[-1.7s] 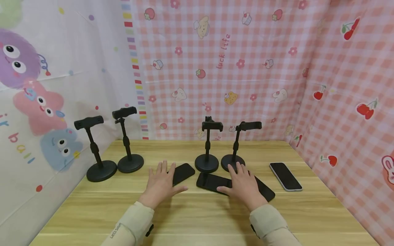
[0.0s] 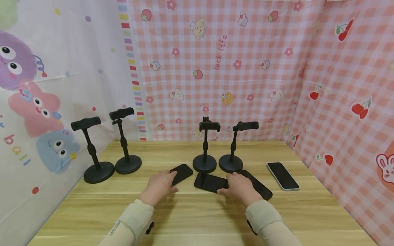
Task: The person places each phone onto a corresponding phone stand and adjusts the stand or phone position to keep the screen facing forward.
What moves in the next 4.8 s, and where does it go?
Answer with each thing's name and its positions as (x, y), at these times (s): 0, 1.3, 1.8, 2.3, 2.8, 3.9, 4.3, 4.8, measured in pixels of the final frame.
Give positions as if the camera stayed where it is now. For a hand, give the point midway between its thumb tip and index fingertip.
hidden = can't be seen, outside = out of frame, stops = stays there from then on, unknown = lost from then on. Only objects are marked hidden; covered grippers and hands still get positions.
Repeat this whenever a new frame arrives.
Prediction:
left hand: (177, 179) (191, 162) (195, 153) (200, 144) (204, 136) (203, 135) (202, 132) (200, 140)
right hand: (221, 181) (220, 188) (219, 191) (219, 193) (221, 193) (223, 194) (223, 192) (222, 188)

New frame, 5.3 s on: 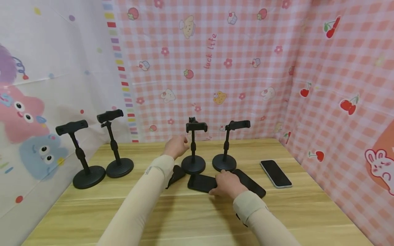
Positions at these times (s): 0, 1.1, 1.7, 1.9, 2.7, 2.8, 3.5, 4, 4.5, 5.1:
left hand: (188, 143) (176, 153) (174, 153) (174, 151) (171, 150) (171, 150) (169, 151) (168, 152) (169, 151) (174, 145)
right hand: (211, 183) (209, 184) (210, 185) (210, 185) (210, 186) (210, 187) (208, 190) (208, 193) (209, 195) (210, 187)

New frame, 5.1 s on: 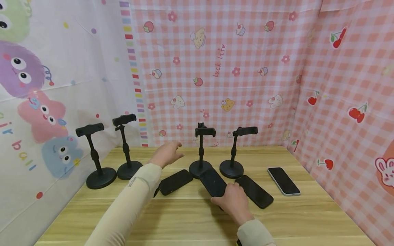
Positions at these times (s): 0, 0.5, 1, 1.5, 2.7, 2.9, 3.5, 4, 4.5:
black smartphone: (215, 185) (216, 176) (217, 174) (218, 171) (218, 170) (217, 170) (218, 169) stops
left hand: (183, 149) (191, 139) (200, 133) (204, 132) (205, 131) (204, 131) (205, 131) stops
right hand: (218, 191) (218, 183) (219, 180) (219, 179) (219, 178) (219, 177) (219, 177) stops

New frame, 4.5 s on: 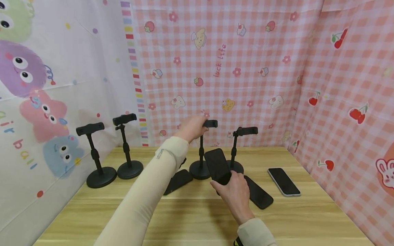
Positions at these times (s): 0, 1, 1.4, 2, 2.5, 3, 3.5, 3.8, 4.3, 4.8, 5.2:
black smartphone: (219, 167) (219, 160) (220, 158) (217, 150) (212, 143) (209, 135) (208, 131) (206, 128) (206, 124) stops
left hand: (207, 128) (205, 124) (203, 124) stops
right hand: (219, 174) (219, 167) (219, 164) (216, 158) (210, 151) (206, 144) (203, 141) (202, 140) (201, 136) stops

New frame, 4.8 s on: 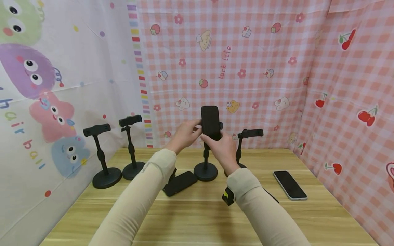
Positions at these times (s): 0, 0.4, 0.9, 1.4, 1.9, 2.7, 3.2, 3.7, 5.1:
right hand: (206, 135) (207, 135) (208, 134) (208, 134) (208, 135) (208, 133) (209, 133) (210, 132) (215, 122)

